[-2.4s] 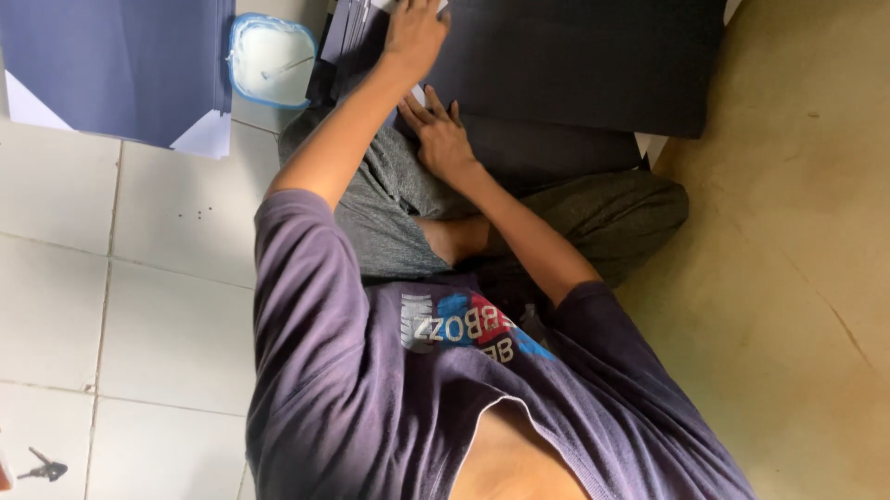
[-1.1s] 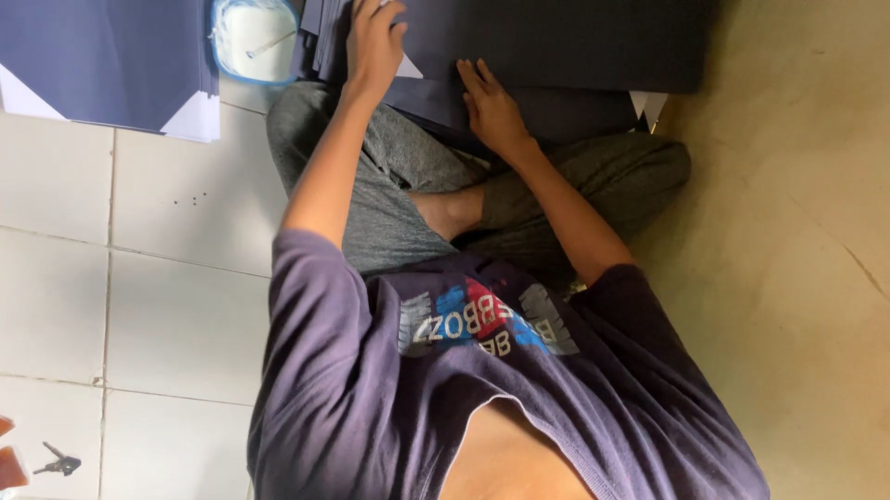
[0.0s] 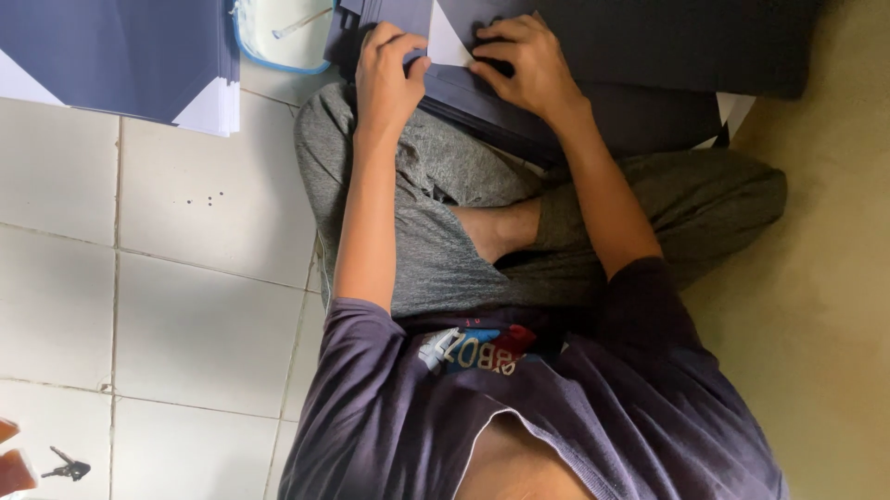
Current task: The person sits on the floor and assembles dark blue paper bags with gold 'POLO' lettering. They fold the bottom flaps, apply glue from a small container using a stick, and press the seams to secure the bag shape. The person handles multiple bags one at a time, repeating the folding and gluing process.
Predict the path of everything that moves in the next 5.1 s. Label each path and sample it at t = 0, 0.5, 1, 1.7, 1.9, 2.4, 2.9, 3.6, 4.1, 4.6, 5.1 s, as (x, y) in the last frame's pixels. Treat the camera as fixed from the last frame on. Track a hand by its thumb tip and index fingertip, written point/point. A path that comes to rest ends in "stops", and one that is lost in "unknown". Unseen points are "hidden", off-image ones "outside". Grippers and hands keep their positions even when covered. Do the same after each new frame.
dark blue POLO paper bag: (598, 31) (600, 34) (603, 36) (610, 38) (614, 39) (618, 43) (616, 48) (607, 43) (602, 37) (607, 40) (624, 41)
left hand: (426, 60)/(423, 50) (422, 59)/(422, 62) (420, 56)/(423, 59) (419, 56)/(424, 58) (420, 58)/(425, 60) (425, 43)/(422, 52) (419, 30)/(420, 39) (422, 22)/(421, 17) (421, 15)/(422, 18) (426, 30)/(437, 25) (429, 36)/(442, 47)
right hand: (471, 65)/(474, 54) (473, 55)/(475, 58) (479, 49)/(477, 54) (481, 44)/(480, 50) (492, 37)/(489, 44) (505, 33)/(502, 41) (471, 67)/(485, 35) (465, 58)/(455, 43) (466, 65)/(437, 43) (478, 72)/(447, 49) (527, 57)/(488, 40)

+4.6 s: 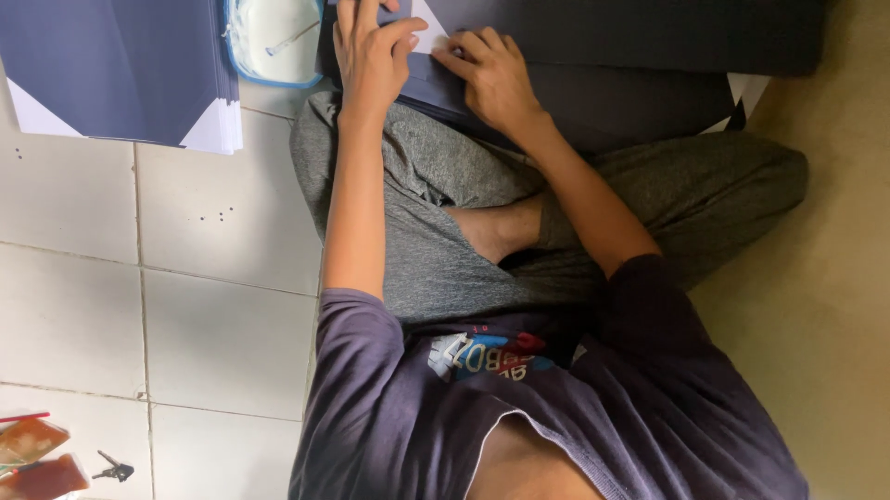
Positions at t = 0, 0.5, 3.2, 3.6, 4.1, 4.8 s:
dark blue POLO paper bag: (598, 25) (615, 25) outside outside outside (476, 11)
left hand: (412, 33)/(422, 26) (414, 38)/(429, 49) (622, 26)/outside (588, 78)/(600, 61) (552, 118)/(568, 88) (551, 125)/(574, 92)
right hand: (467, 70)/(434, 50) (516, 50)/(474, 37) unknown

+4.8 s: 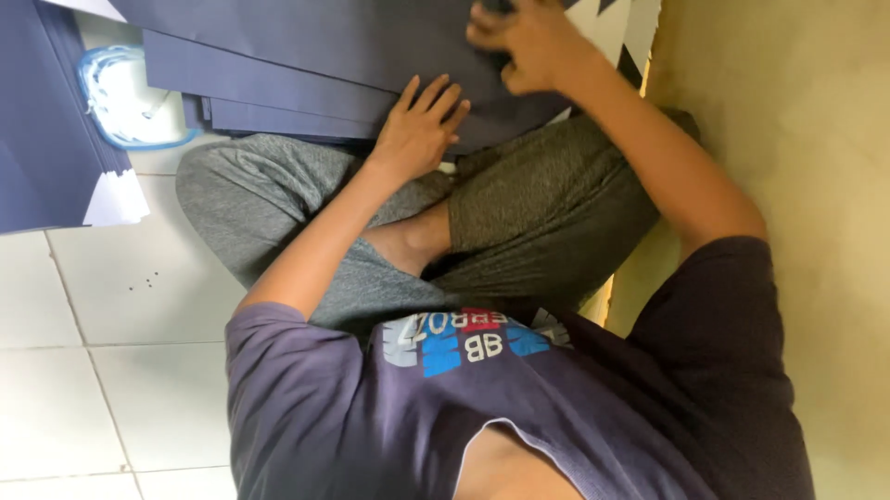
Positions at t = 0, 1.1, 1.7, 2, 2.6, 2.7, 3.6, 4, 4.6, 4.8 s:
dark blue POLO paper bag: (348, 44) (350, 37) (371, 40) (371, 43) (378, 17) (381, 12) (396, 33) (405, 30) (396, 28) (390, 30)
left hand: (456, 136)/(468, 100) (456, 131)/(463, 93) (362, 111)/(329, 64) (336, 105)/(308, 68) (313, 96)/(283, 50) (299, 88)/(264, 37) (256, 93)/(256, 90) (265, 102)/(257, 86) (244, 88)/(242, 81) (214, 78)/(221, 82)
right hand: (509, 71)/(469, 33) (518, 133)/(502, 104) (512, 124)/(504, 107) (482, 116)/(441, 96) (379, 85)/(326, 70) (389, 90)/(333, 72) (434, 104)/(411, 80) (302, 107)/(277, 86) (406, 100)/(386, 84) (442, 99)/(420, 86)

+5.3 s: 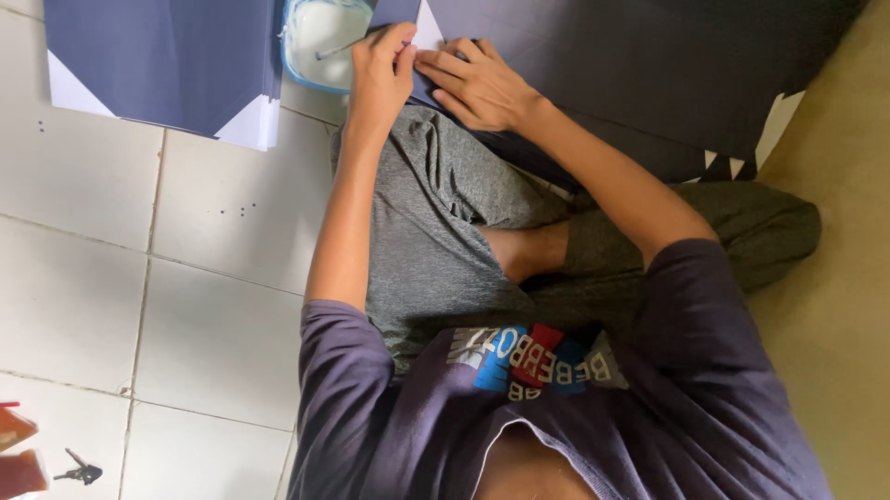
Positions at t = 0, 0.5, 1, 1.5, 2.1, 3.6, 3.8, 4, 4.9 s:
dark blue POLO paper bag: (598, 62) (593, 71) (582, 58) (619, 37) (683, 63) (564, 40) (572, 47) (579, 33) (605, 62)
left hand: (407, 47)/(415, 33) (400, 49)/(417, 38) (509, 93)/(511, 65) (560, 67)/(554, 66) (631, 45)/(624, 53) outside outside outside (429, 59)/(417, 24)
right hand: (436, 95)/(419, 62) (635, 153)/(627, 133) (616, 103)/(627, 111) (638, 86)/(639, 89) (821, 82)/outside (721, 59)/(738, 45) (719, 75)/(731, 43) (701, 57)/(729, 43) (743, 178)/(741, 130)

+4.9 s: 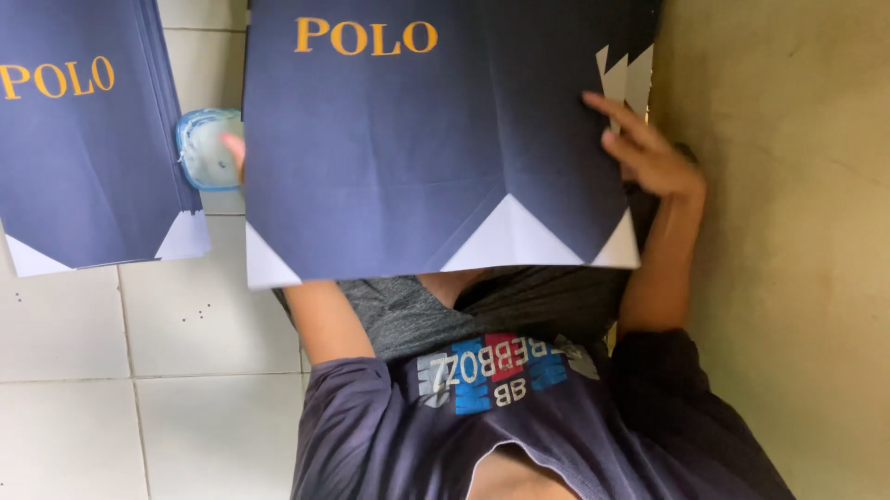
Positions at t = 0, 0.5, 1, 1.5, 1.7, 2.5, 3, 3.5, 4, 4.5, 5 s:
dark blue POLO paper bag: (431, 90) (491, 113) (457, 101) (457, 98) (454, 100) (432, 82) (471, 82) (462, 86) (454, 88) (481, 72) (465, 84)
left hand: (285, 138)/(268, 115) (329, 128)/(366, 113) (318, 102)/(353, 102) (332, 122)/(339, 126) (330, 128)/(327, 99) (347, 126)/(317, 87) (373, 100)/(382, 70) (391, 94)/(387, 68) (380, 82)/(375, 70) (370, 88)/(365, 75) (395, 85)/(381, 77)
right hand: (598, 140)/(582, 101) (536, 95)/(586, 52) (469, 125)/(525, 67) (478, 126)/(515, 89) (507, 97)/(559, 56) (545, 38)/(545, 28) (498, 72)/(512, 45) (471, 110)/(498, 59) (472, 124)/(490, 59) (573, 89)/(568, 67) (522, 148)/(518, 93)

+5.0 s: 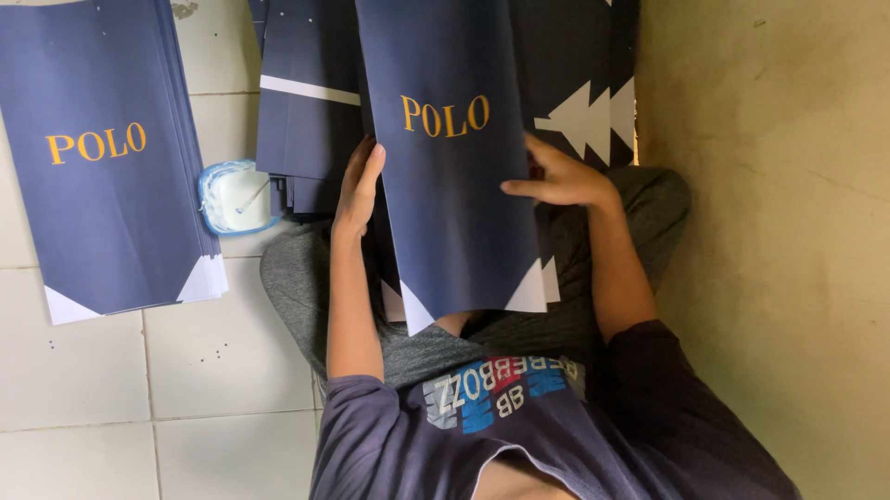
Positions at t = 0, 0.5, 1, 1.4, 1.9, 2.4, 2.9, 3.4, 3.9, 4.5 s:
dark blue POLO paper bag: (449, 132) (456, 129) (474, 162) (473, 205) (473, 212) (471, 208) (468, 207) stops
left hand: (384, 138)/(373, 130) (387, 153)/(369, 133) (395, 197)/(347, 155) (410, 235)/(423, 181) (456, 217)/(441, 173) (439, 180)/(432, 128) (432, 137)/(414, 102) (424, 111)/(407, 74) (433, 116)/(420, 82) (390, 114)/(377, 97)
right hand: (506, 186)/(500, 136) (510, 119)/(539, 83) (551, 159)/(574, 102) (519, 196)/(520, 149) (475, 205)/(477, 154) (469, 135)/(476, 94) (464, 125)/(472, 83) (463, 117)/(473, 78) (460, 105)/(482, 60) (468, 97)/(471, 72)

